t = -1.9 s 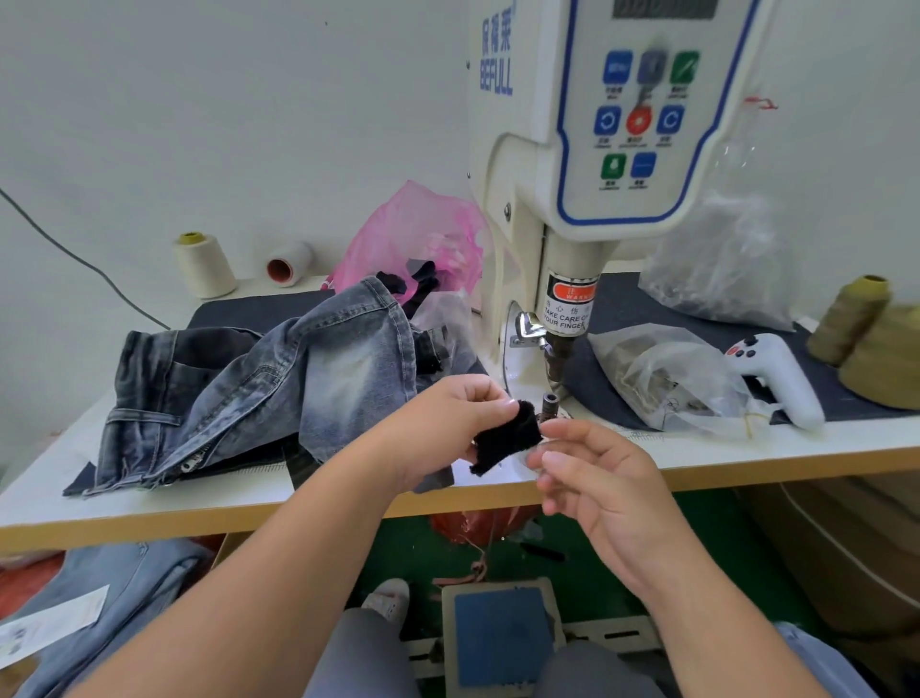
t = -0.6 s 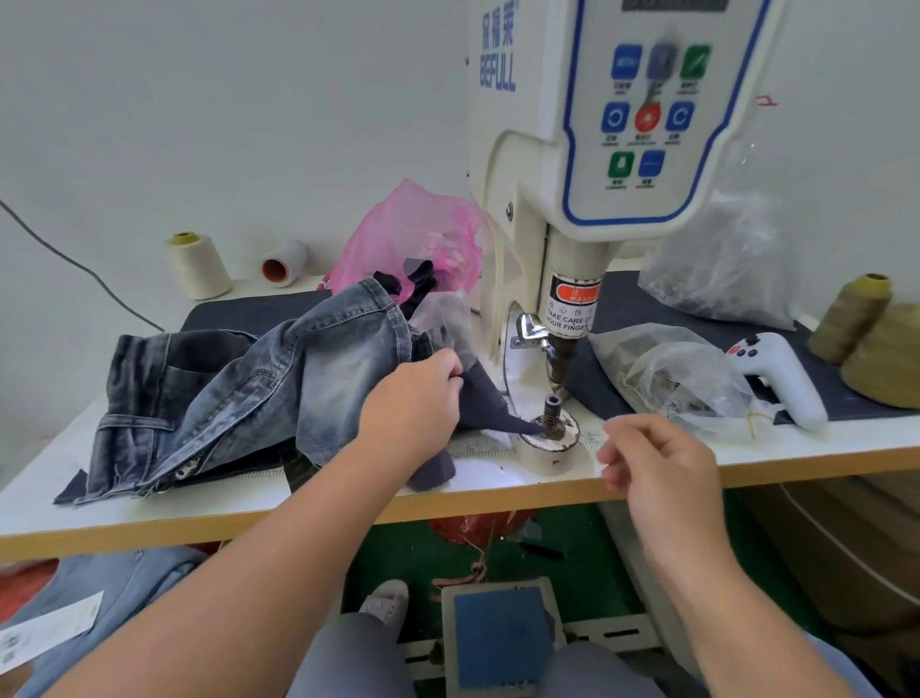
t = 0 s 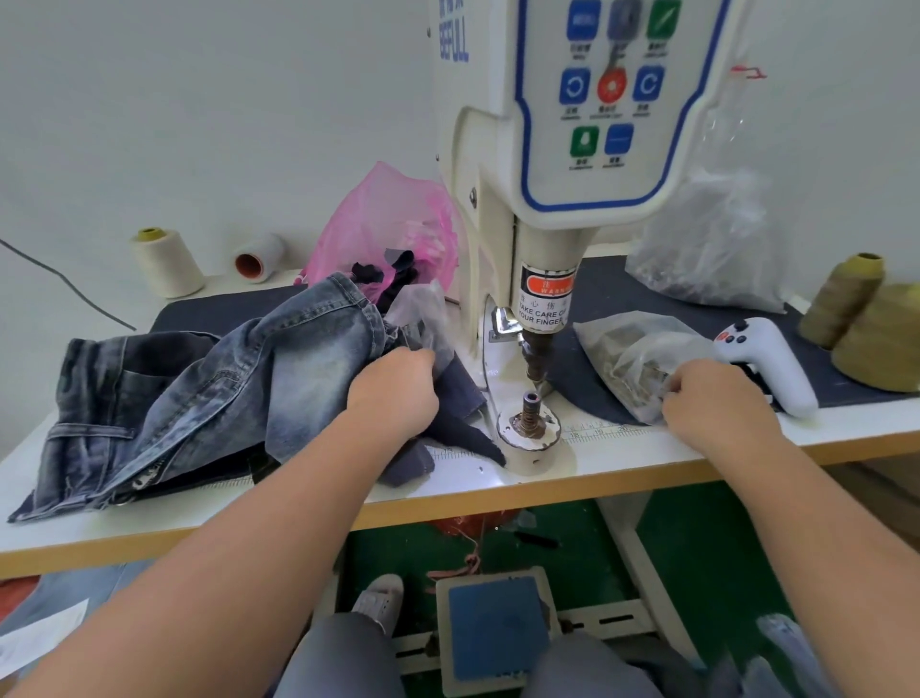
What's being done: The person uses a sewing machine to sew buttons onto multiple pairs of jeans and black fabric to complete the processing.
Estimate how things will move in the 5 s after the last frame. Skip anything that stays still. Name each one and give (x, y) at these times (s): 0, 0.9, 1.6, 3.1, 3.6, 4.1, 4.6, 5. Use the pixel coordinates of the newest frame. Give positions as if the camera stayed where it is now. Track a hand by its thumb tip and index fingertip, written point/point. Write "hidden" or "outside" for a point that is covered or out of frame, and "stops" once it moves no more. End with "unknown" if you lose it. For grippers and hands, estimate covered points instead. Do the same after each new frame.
left hand: (418, 374)/(425, 375) (416, 372)/(417, 369) (425, 363)/(431, 364) (539, 407)/(527, 427) (524, 397)/(519, 409) (527, 395)/(526, 403) (532, 395)/(528, 403) (518, 398)/(523, 403)
right hand: (681, 399)/(671, 400) (678, 383)/(677, 397) (612, 381)/(603, 393) (542, 404)/(532, 413) (563, 413)/(552, 431) (529, 422)/(546, 398) (545, 422)/(556, 445) (594, 414)/(621, 349)

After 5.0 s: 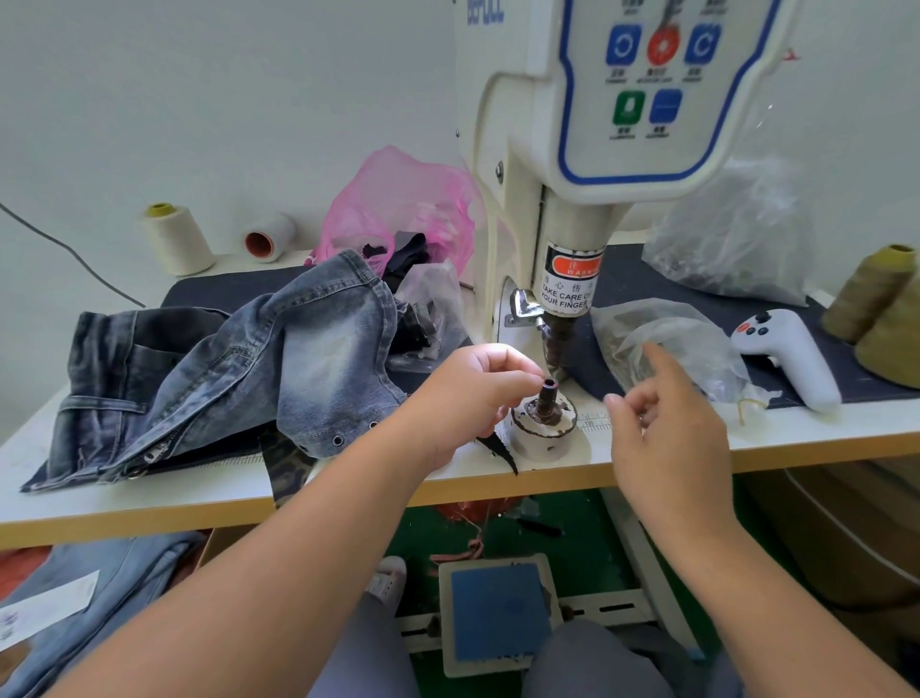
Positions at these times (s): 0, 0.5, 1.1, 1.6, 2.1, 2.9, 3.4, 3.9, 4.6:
left hand: (536, 383)/(541, 388) (547, 381)/(546, 385) (547, 375)/(551, 380) (548, 378)/(544, 376) (536, 380)/(551, 374) (415, 336)/(421, 328) (415, 341)/(411, 330) (454, 337)/(440, 344) (398, 329)/(408, 303)
right hand: (612, 402)/(643, 336) (571, 379)/(561, 361) (581, 383)/(571, 377) (572, 382)/(563, 378) (587, 388)/(579, 380) (601, 395)/(587, 396) (595, 396)/(583, 399) stops

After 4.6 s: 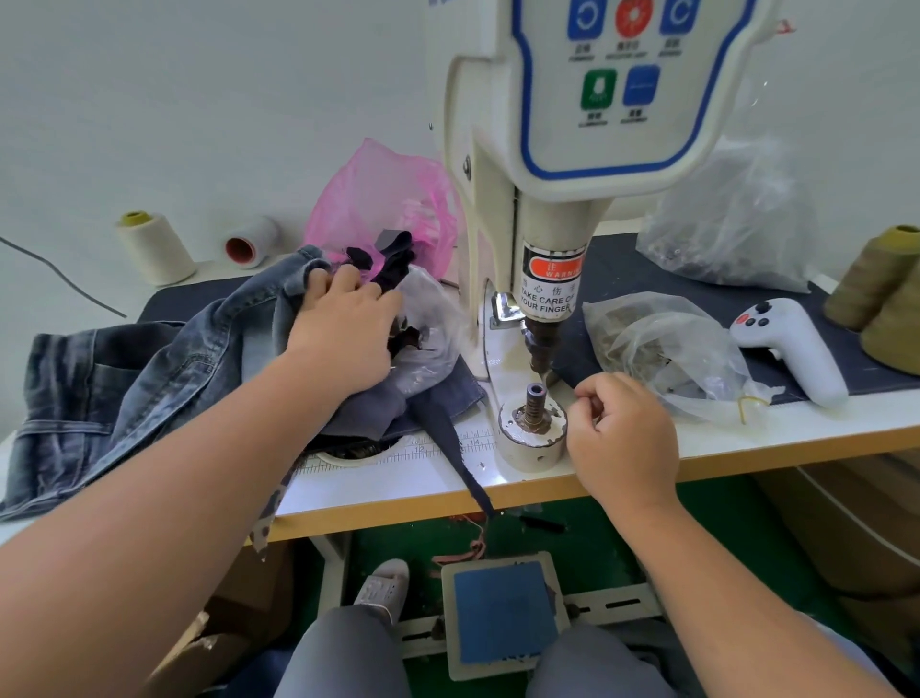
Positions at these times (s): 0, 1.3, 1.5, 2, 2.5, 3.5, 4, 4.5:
left hand: (379, 335)/(389, 307) (401, 360)/(411, 359) (406, 350)/(415, 349) (414, 360)/(414, 370) (416, 345)/(417, 356) (417, 349)/(417, 365) (420, 330)/(419, 343) (458, 334)/(457, 316)

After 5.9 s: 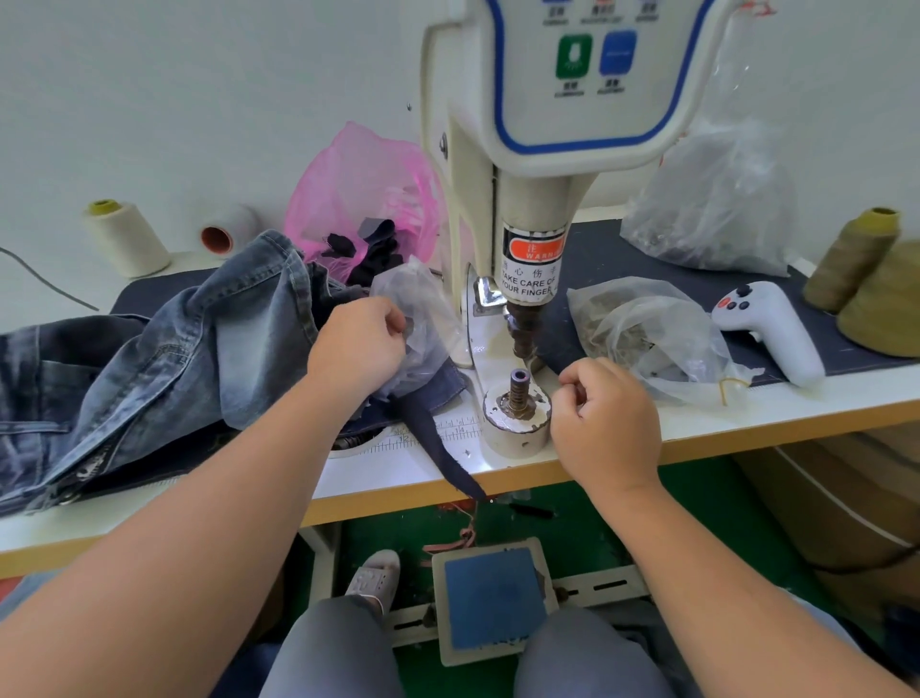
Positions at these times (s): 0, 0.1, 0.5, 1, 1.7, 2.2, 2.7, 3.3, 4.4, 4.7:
left hand: (390, 328)/(407, 328) (389, 335)/(405, 339) (385, 352)/(379, 343) (383, 345)/(383, 339) (394, 323)/(397, 338) (391, 307)/(392, 322) (460, 340)/(462, 344) (518, 365)/(518, 373) (494, 355)/(495, 358) (354, 345)/(379, 344)

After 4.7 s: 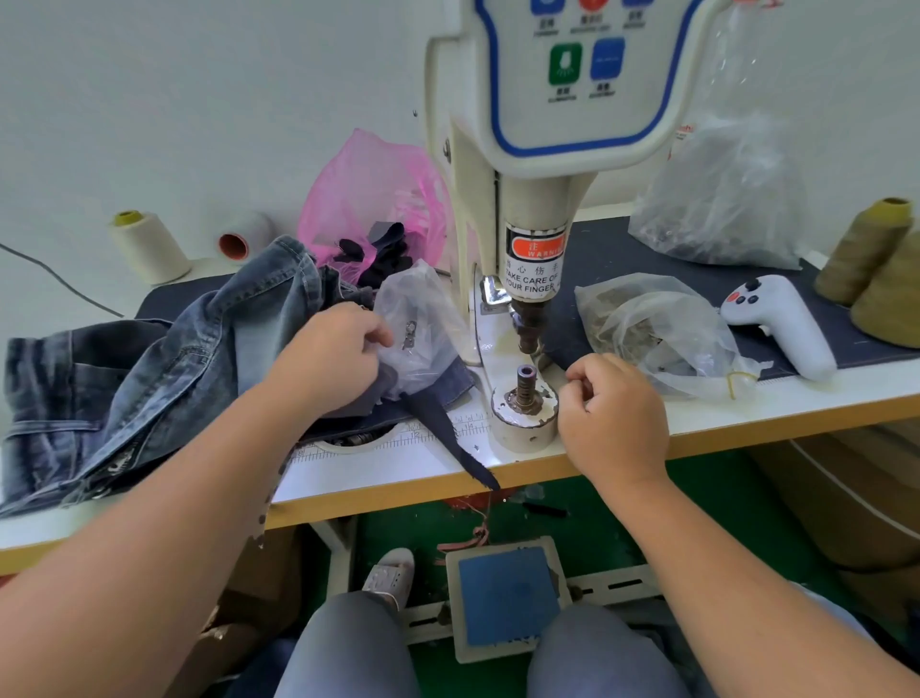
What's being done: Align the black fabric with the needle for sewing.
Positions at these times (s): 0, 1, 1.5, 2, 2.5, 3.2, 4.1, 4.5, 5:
blue denim jeans: (180, 374) (180, 374) (180, 374) (183, 366) (203, 365) (303, 407) (296, 424) (305, 420) (303, 415)
black fabric piece: (448, 436) (487, 403) (430, 402) (445, 403) (410, 413) (504, 439) (603, 438) (564, 385) (552, 383)
left hand: (366, 344)/(390, 344) (460, 391)/(456, 393) (409, 389)/(407, 392) (344, 342)/(355, 338) (453, 338)/(412, 345) (447, 343)/(426, 333) (506, 360)/(495, 372) (512, 347)/(506, 359) (517, 393)/(508, 379)
right hand: (581, 384)/(570, 391) (540, 416)/(523, 412) (418, 405)/(425, 404) (456, 413)/(444, 406) (407, 419)/(422, 394) (505, 421)/(506, 423) (617, 408)/(612, 407) (561, 391)/(562, 382) (555, 379)/(556, 384)

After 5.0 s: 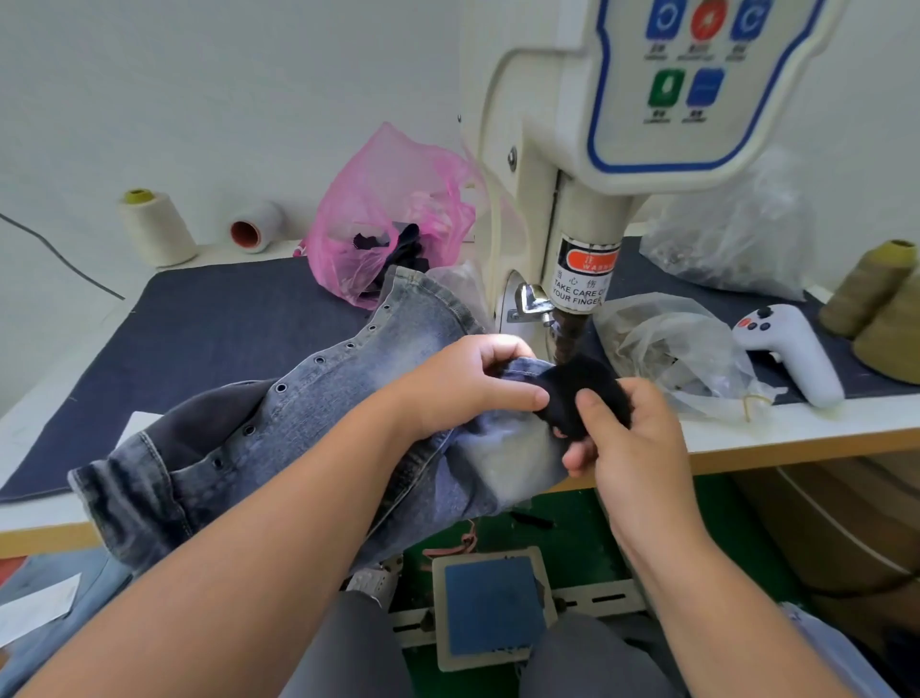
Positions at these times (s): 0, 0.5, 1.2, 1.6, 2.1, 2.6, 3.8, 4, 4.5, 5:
black fabric piece: (578, 394) (563, 407) (573, 420) (579, 417) (558, 429) (551, 435) (558, 396) (566, 390) (578, 400) (578, 404)
left hand: (548, 403)/(538, 388) (534, 386)/(544, 371) (557, 419)/(548, 410) (557, 383)/(526, 418) (567, 401)/(540, 401) (547, 411)/(538, 403) (539, 378)/(539, 375) (537, 377)/(541, 369) (543, 382)/(521, 354) (542, 392)/(552, 373)
right hand: (583, 391)/(583, 396) (563, 403)/(542, 390) (572, 408)/(554, 401) (582, 423)/(570, 414) (561, 429)/(558, 401) (544, 437)/(574, 403) (600, 390)/(601, 377) (607, 382)/(629, 360) (625, 398)/(645, 383) (623, 401)/(641, 387)

